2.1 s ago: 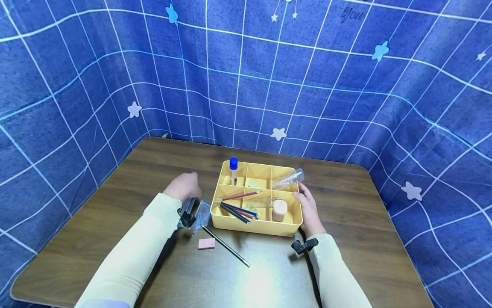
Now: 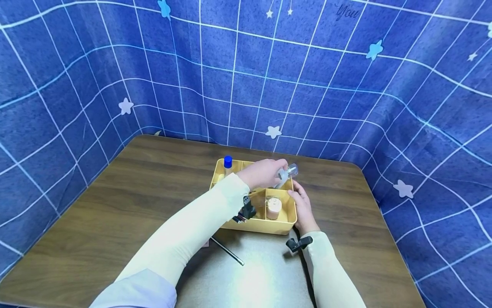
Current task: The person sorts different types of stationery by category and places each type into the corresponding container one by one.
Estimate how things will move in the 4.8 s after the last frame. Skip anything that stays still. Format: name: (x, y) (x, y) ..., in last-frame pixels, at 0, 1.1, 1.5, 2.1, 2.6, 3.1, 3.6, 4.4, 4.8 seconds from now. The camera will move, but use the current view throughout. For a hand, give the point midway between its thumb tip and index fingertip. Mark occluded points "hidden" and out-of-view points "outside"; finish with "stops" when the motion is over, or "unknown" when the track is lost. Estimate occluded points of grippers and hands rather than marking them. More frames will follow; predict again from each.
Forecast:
clear plastic protractor: (197, 210) (197, 210) (197, 210) hidden hidden (194, 209) (190, 188) (251, 171) (255, 191)
left hand: (278, 176) (244, 147) (205, 164) (196, 201) (198, 204) (197, 202) (192, 175) (253, 162) (254, 180)

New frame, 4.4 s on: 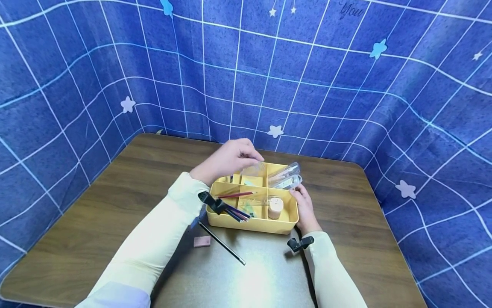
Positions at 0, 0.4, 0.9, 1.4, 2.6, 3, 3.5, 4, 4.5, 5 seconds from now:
clear plastic protractor: (253, 170) (257, 191) (248, 200) (252, 207) stops
clear triangle ruler: (196, 216) (196, 216) (196, 216) (196, 216) (196, 216) (197, 214) hidden hidden hidden (213, 151)
left hand: (255, 161) (256, 179) (251, 187) (250, 182) (195, 178) (197, 201) (200, 198) (200, 193) (193, 180) (209, 144)

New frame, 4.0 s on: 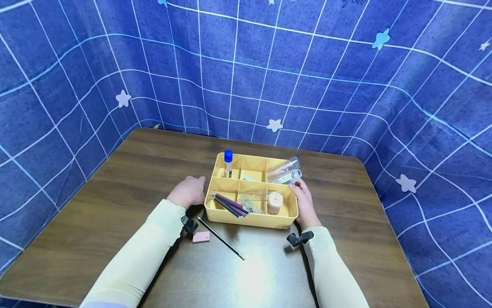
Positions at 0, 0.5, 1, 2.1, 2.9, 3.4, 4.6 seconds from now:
clear triangle ruler: hidden hidden (211, 147) (258, 195) (260, 202) stops
dark green pencil: (221, 238) (221, 238) (221, 238) (221, 238) (221, 238) (221, 238) (216, 223)
left hand: (198, 189) (191, 176) (206, 140) (255, 193) (237, 168) (197, 183) (192, 207)

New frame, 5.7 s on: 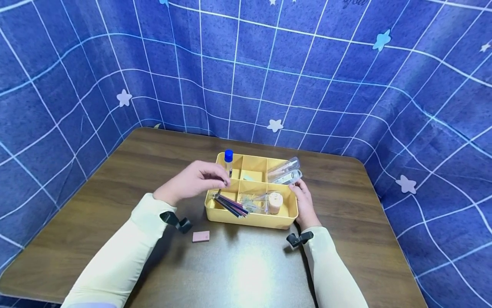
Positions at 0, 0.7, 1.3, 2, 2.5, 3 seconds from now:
dark green pencil: (228, 205) (238, 212) (234, 208) (228, 206) stops
pink eraser: (201, 236) (201, 236) (201, 236) (201, 236) (202, 235) (183, 197)
left hand: (223, 184) (233, 211) (226, 206) (196, 229) (198, 236) (179, 198)

